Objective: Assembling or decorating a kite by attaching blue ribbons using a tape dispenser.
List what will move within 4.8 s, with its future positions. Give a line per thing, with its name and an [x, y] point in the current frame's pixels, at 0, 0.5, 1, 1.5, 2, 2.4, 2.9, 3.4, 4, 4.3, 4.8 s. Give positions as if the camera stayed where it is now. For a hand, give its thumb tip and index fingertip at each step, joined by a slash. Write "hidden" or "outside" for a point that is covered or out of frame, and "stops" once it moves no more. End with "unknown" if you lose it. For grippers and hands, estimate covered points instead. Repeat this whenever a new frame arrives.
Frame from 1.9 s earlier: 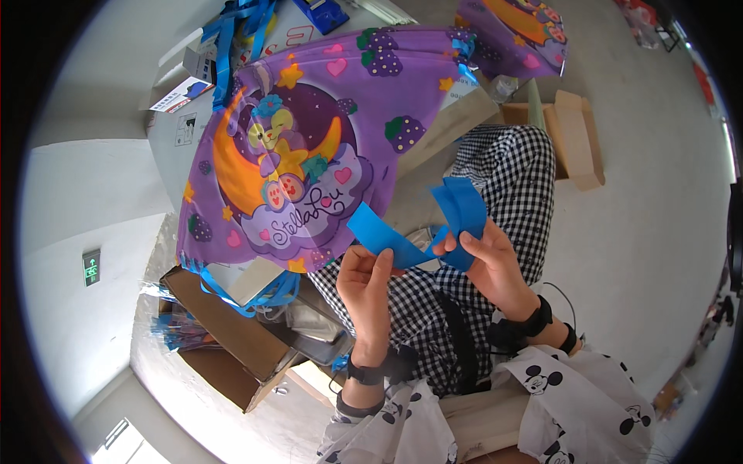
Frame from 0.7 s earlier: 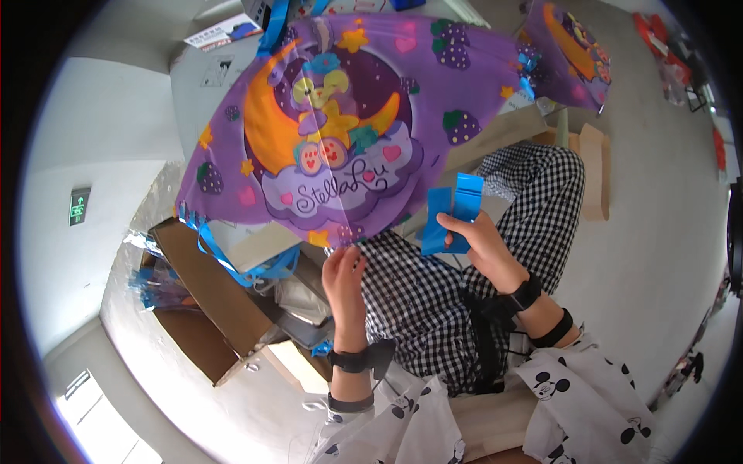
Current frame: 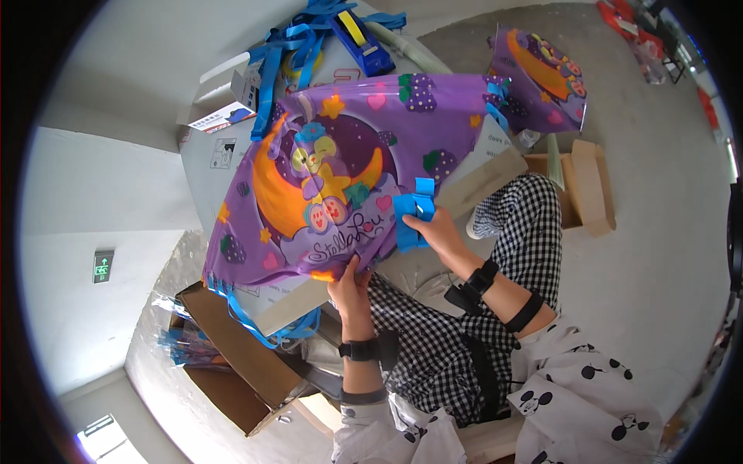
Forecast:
purple StellaLou kite: [329, 186] [329, 189] [324, 194] [328, 183] [324, 196] stops
bunch of blue ribbons: [419, 211] [423, 205] [442, 192] [439, 191] [462, 223] [410, 272] [405, 275] [469, 253] [360, 163] [315, 130] [360, 157]
blue ribbon strip: [403, 209] [405, 202] [426, 190] [425, 185] [440, 228] [392, 277] [381, 281] [381, 286] [392, 272] [389, 279] [388, 296]
left hand: [356, 258]/[345, 252] [362, 259]/[352, 256] [321, 262]/[317, 260] [319, 249]/[312, 247] [369, 277]/[368, 266] [358, 272]/[365, 256] [376, 287]/[376, 290] [382, 278]/[384, 282] [383, 276]/[385, 278] [387, 280]/[387, 282] [384, 301]/[384, 299]
right hand: [406, 217]/[408, 216] [409, 210]/[414, 210] [428, 193]/[434, 195] [427, 183]/[435, 193] [442, 232]/[443, 231] [395, 282]/[401, 282] [384, 289]/[393, 286] [443, 250]/[437, 264] [317, 25]/[313, 48] [310, 121]/[317, 117] [391, 238]/[390, 226]

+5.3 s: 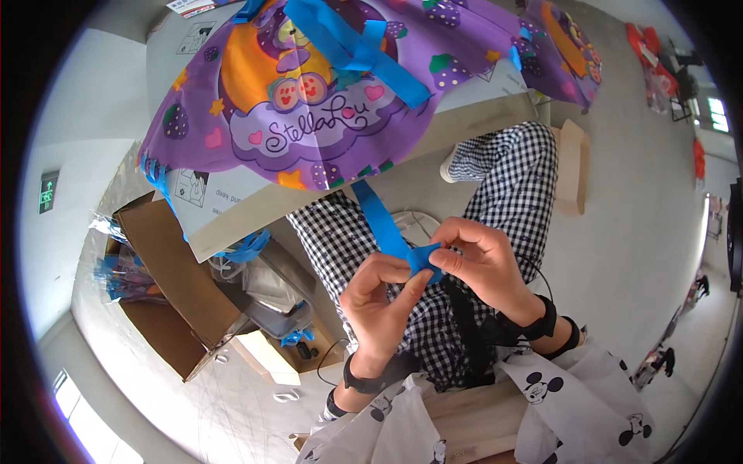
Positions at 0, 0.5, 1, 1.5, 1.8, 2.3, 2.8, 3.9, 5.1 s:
blue ribbon strip: [409, 253] [459, 287] [453, 272] [450, 276] [450, 273] [437, 252] [385, 229] [356, 193] [357, 197]
left hand: [423, 276]/[410, 274] [433, 287]/[437, 279] [432, 286]/[434, 281] [434, 288]/[439, 289] [438, 285]/[440, 285] [432, 276]/[427, 272] [326, 254]/[317, 232] [348, 190]/[359, 195] [344, 183]/[357, 196]
right hand: [432, 259]/[433, 254] [467, 272]/[464, 269] [460, 280]/[457, 267] [460, 282]/[451, 275] [457, 281]/[452, 269] [445, 297]/[441, 275] [427, 253]/[424, 246] [354, 181]/[358, 161] [357, 178]/[359, 160]

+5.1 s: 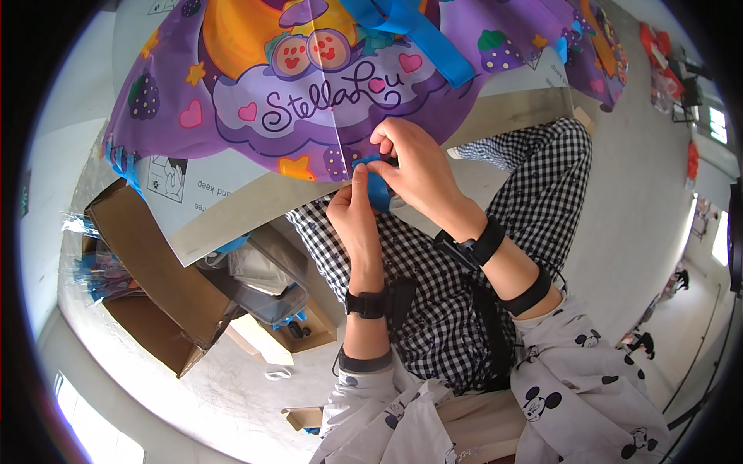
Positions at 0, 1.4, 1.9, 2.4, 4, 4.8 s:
right hand: [378, 163]/[384, 144] [418, 127]/[419, 114] [388, 173]/[381, 163] [386, 167]/[378, 153] stops

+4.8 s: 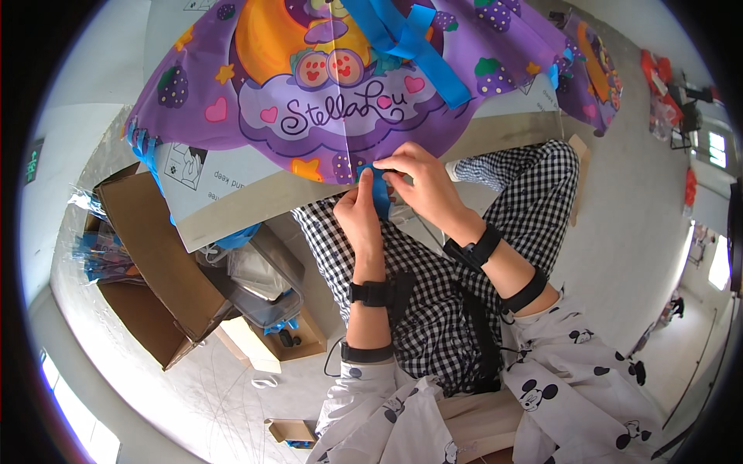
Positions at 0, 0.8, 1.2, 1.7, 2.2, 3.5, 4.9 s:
right hand: [390, 175]/[382, 164] [395, 178]/[388, 168] [402, 163]/[393, 153] outside outside outside outside

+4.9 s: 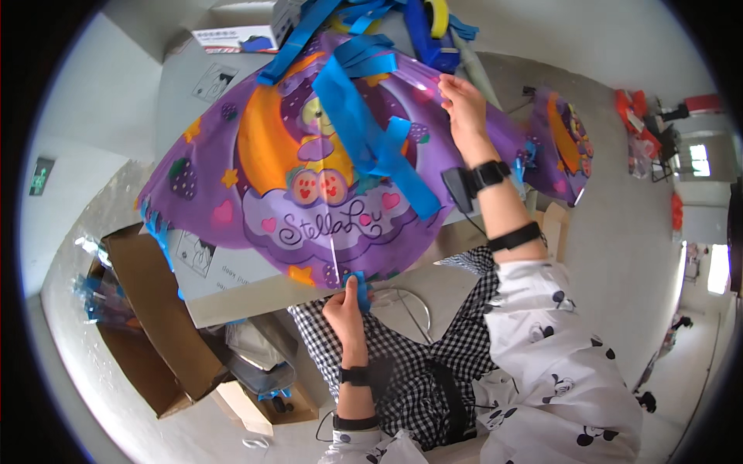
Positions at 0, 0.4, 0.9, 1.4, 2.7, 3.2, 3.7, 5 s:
blue ribbon strip: [361, 290] [367, 280] [372, 283] [375, 285] [367, 272] [367, 275] [364, 277] [359, 283]
left hand: [352, 276]/[365, 289] [355, 272]/[368, 289] [360, 269]/[371, 285] [363, 269]/[370, 284] [359, 269]/[370, 278] [360, 271]/[371, 278] [362, 289]/[360, 291] [320, 295]/[333, 268]
right hand: [438, 86]/[438, 81] [373, 262]/[361, 260] [350, 268]/[338, 260] [349, 270]/[340, 265] [356, 256]/[368, 235] [355, 260]/[370, 242] [388, 270]/[396, 261] [463, 385]/[461, 379]

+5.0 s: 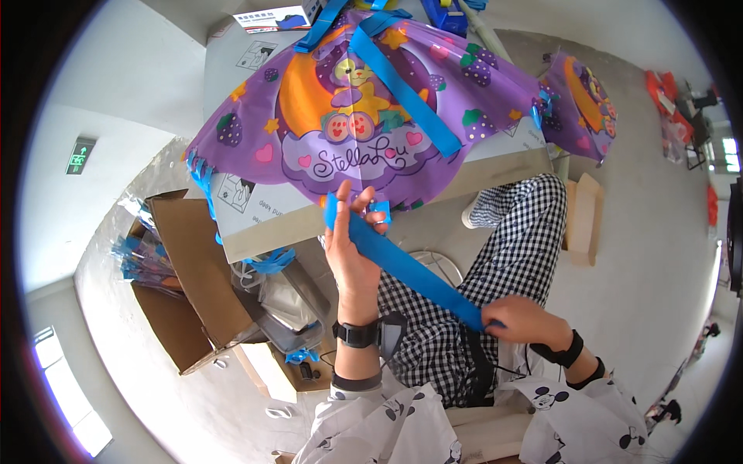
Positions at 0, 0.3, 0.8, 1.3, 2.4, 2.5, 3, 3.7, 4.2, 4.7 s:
blue ribbon strip: [401, 264] [411, 275] [444, 296] [495, 259] [452, 282] [458, 282] [459, 286] [455, 284] stops
left hand: [343, 202]/[358, 185] [423, 278]/[443, 269] [448, 316]/[444, 291] [372, 297]/[370, 290] [444, 300]/[432, 283] [444, 303]/[436, 284] [434, 301]/[433, 285] [441, 302]/[430, 297] [444, 303]/[435, 301] [447, 302]/[441, 300]
right hand: [490, 333]/[487, 327] [458, 287]/[462, 253] [466, 282]/[470, 270] [638, 205]/[636, 196] [460, 284]/[462, 276] [467, 279]/[465, 275] [467, 286]/[469, 283] [457, 306]/[467, 292] [456, 312]/[466, 297] [458, 310]/[462, 287]

